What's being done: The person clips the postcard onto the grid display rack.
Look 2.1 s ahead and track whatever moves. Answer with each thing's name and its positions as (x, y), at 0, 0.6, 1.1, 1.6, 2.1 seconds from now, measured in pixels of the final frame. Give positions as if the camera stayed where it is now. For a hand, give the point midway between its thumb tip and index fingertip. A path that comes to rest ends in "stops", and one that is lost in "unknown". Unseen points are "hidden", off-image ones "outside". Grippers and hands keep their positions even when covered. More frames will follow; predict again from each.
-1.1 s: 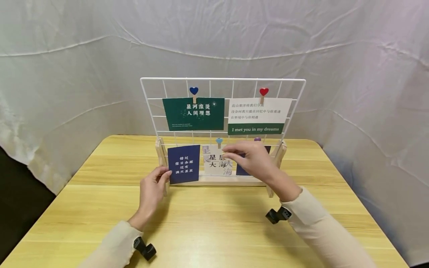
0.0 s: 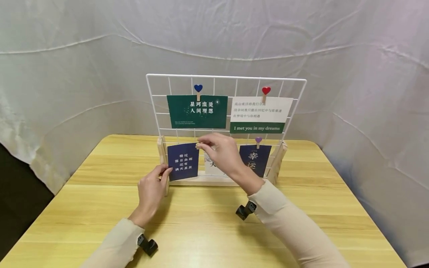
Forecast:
small wooden clip: (198, 146) (193, 143) (190, 142) (187, 144) (187, 144)
right hand: (199, 143) (194, 140) (190, 137) (187, 139) (186, 138)

